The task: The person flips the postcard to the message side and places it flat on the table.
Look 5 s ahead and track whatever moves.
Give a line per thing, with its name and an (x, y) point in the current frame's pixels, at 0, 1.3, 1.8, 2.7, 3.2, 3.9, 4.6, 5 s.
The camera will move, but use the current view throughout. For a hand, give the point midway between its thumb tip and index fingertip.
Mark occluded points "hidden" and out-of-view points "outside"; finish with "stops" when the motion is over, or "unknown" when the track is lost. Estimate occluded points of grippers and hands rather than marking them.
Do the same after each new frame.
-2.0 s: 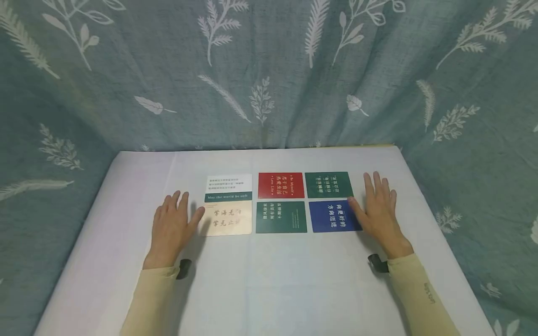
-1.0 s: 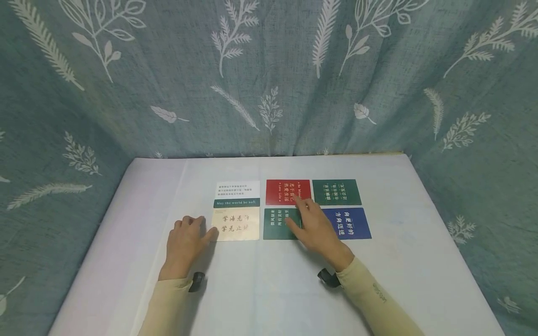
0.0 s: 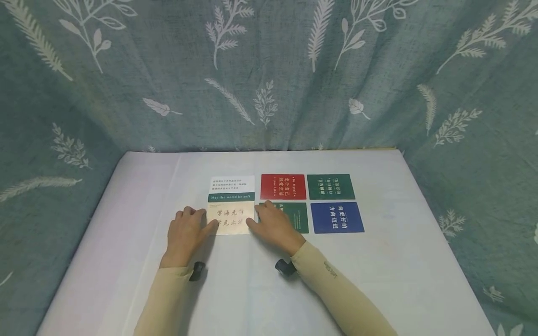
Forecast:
beige postcard with calligraphy: (230, 217) (229, 217) (229, 213) (232, 207) (231, 204) (232, 202) stops
left hand: (203, 217) (203, 215) (199, 209) (198, 205) (200, 202) stops
right hand: (245, 215) (247, 219) (247, 205) (249, 199) (250, 198) stops

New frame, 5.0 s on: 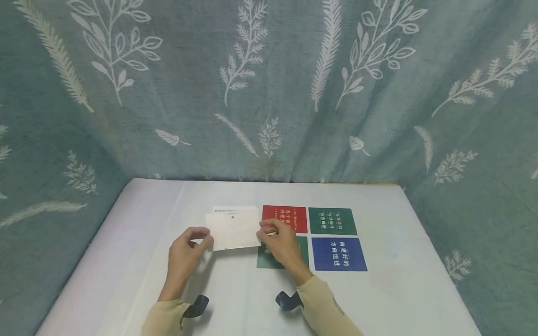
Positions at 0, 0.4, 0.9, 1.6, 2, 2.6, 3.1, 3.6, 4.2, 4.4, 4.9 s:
beige postcard with calligraphy: (233, 231) (240, 234) (248, 240) (242, 242) (242, 245) (244, 253) (240, 255) (240, 257) (232, 261) stops
left hand: (204, 233) (200, 232) (201, 232) (198, 234) (200, 238) (199, 245) (198, 248) (197, 250) (202, 242) (207, 241) (223, 241)
right hand: (252, 227) (251, 228) (253, 232) (249, 234) (247, 242) (245, 252) (246, 255) (244, 256) (255, 238) (264, 234) (284, 233)

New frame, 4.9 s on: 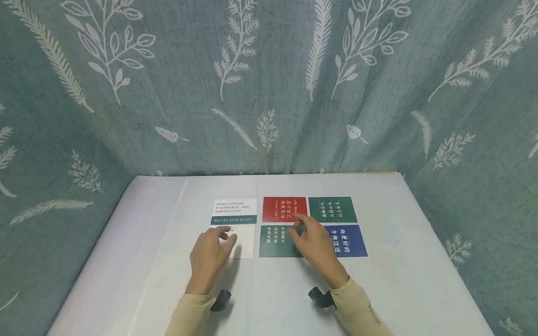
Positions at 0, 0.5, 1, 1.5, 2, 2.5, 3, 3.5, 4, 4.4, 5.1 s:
green postcard with white text: (282, 241) (282, 241) (282, 241) (282, 241) (284, 240) (284, 240) (286, 236) (286, 233) (286, 235) (288, 233) (286, 229)
left hand: (225, 232) (246, 234) (255, 238) (255, 243) (257, 243) (258, 240) (257, 231) stops
right hand: (284, 222) (297, 226) (300, 235) (299, 243) (297, 238) (298, 236) (300, 229) stops

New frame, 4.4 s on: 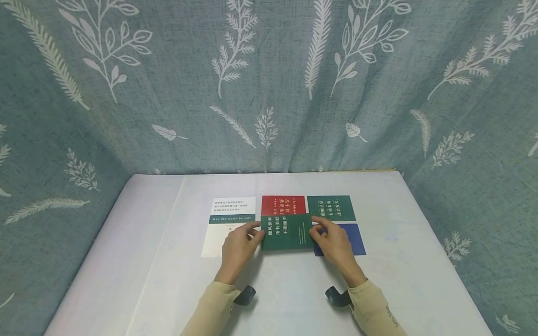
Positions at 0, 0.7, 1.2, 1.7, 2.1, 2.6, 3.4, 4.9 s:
right hand: (303, 224) (303, 226) (302, 226) (302, 226) (304, 226) (302, 227) (301, 228) (300, 236)

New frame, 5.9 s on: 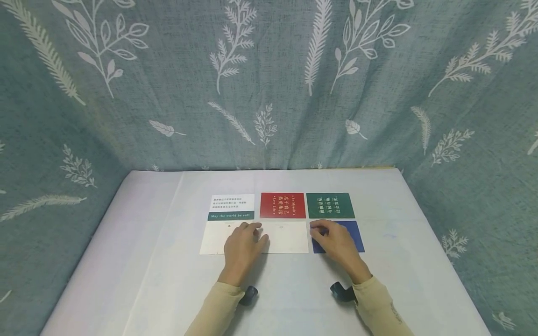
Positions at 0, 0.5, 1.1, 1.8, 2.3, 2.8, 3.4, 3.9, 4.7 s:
blue postcard with white text: (353, 233) (353, 233) (353, 233) (353, 233) (335, 236) (338, 229) (334, 229) stops
left hand: (256, 230) (275, 231) (301, 236) (307, 240) (308, 238) (307, 227) (300, 226) stops
right hand: (304, 228) (326, 225) (353, 231) (349, 236) (350, 234) (355, 226) (352, 225) stops

